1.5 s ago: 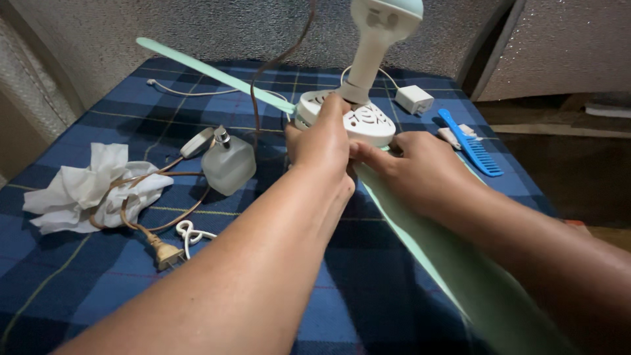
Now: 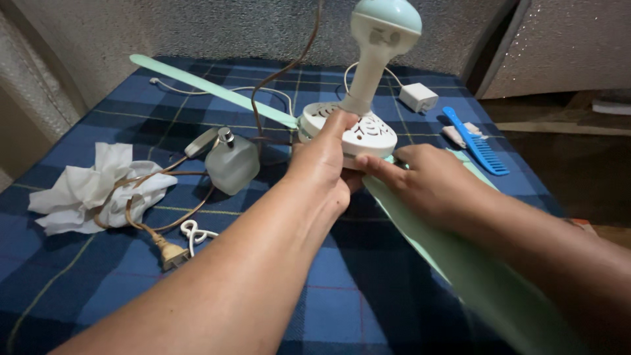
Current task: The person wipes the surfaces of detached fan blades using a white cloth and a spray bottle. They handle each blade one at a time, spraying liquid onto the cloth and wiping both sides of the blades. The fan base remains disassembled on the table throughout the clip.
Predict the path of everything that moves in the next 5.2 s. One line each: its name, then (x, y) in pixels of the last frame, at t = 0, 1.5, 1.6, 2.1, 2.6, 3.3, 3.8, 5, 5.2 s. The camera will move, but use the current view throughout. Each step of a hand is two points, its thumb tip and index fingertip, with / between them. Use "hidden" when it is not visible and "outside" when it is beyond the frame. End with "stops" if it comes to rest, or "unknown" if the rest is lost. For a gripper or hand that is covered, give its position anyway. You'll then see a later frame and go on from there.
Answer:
white and mint fan body with one attached blade: (353, 113) (332, 121) (327, 124) (335, 129) stops
mint green fan blade: (463, 266) (473, 298) (474, 299) (467, 303) (456, 302) (462, 306) (456, 296) stops
small white cloth: hidden (333, 185) (333, 185) (342, 191) (351, 181) (403, 205) (381, 190) (383, 201) (388, 203)
left hand: (352, 113)/(353, 117) (317, 109)/(317, 123) (310, 115)/(308, 127) (331, 185)/(315, 186) (339, 174)/(341, 186) (412, 216)/(398, 225) (372, 185)/(381, 210) (392, 201)/(379, 215) (398, 198)/(375, 216)
right hand: (355, 160)/(393, 190) (384, 196)/(422, 206) (387, 199)/(426, 206) (394, 224)/(424, 208) (403, 232)/(408, 225) (404, 235)/(405, 234) (399, 223)/(393, 238) (399, 225)/(392, 238) (399, 228)/(392, 243)

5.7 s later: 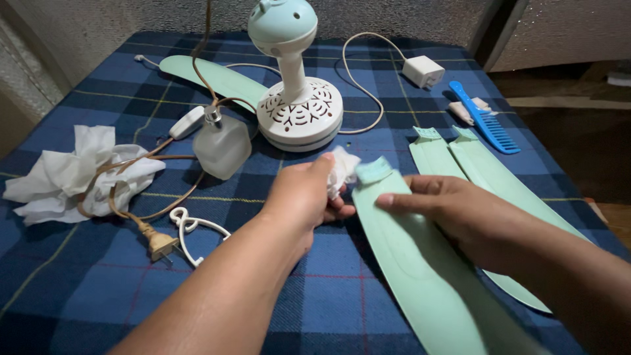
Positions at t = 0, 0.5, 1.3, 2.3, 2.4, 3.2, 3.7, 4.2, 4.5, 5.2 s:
mint green fan blade: (424, 271) (442, 251) (435, 272) (424, 269) (423, 269) (428, 270) (421, 267) (428, 269) (422, 267) (422, 266)
small white cloth: (341, 169) (390, 167) (409, 189) (376, 173) (378, 171) (402, 168) (371, 180) (403, 199) (373, 167) (396, 190)
left hand: (330, 155)/(342, 183) (377, 148)/(396, 158) (421, 226)/(409, 188) (376, 200)/(375, 178) (388, 193)/(381, 168) (412, 204)/(402, 173) (373, 214)/(373, 189) (405, 237)/(403, 202) (376, 192)/(370, 176) (387, 224)/(398, 197)
right hand: (373, 199)/(381, 206) (409, 144)/(389, 159) (408, 159)/(350, 182) (417, 174)/(395, 193) (414, 173)/(391, 192) (417, 172)/(391, 189) (411, 167)/(384, 190) (413, 175)/(378, 202) (415, 171)/(397, 198) (412, 168)/(376, 193)

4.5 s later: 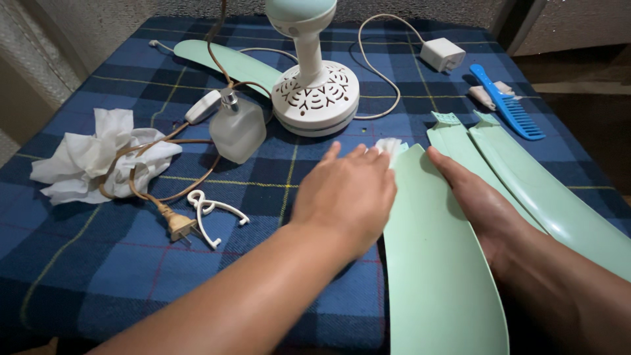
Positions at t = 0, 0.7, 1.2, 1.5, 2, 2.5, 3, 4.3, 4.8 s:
mint green fan blade: (437, 251) (437, 250) (439, 252) (440, 253) (438, 249) (442, 246) (448, 245) (444, 245) (447, 241)
small white cloth: (388, 150) (413, 172) (399, 157) (408, 182) (406, 182) (371, 156) (375, 157) (391, 163) (404, 174)
left hand: (392, 175)/(385, 159) (403, 207)/(414, 180) (408, 196)/(403, 168) (408, 229)/(410, 195) (408, 232)/(407, 194) (375, 195)/(373, 166) (378, 198)/(377, 165) (396, 210)/(394, 174) (410, 232)/(408, 182)
right hand: (432, 154)/(412, 183) (429, 151)/(390, 177) (429, 154)/(405, 179) (425, 155)/(372, 178) (424, 146)/(359, 169) (436, 143)/(397, 201) (437, 145)/(403, 162) (421, 149)/(395, 184) (421, 141)/(395, 182)

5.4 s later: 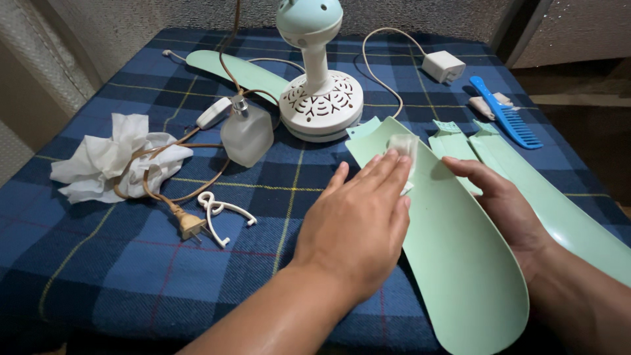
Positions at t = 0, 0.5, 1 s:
mint green fan blade: (446, 232) (445, 207) (451, 213)
small white cloth: (401, 151) (436, 182) (443, 173)
left hand: (405, 203)/(405, 158) (447, 238)/(439, 187) (437, 225)/(443, 180)
right hand: (453, 167)/(426, 193) (451, 142)/(418, 162) (453, 154)/(428, 171)

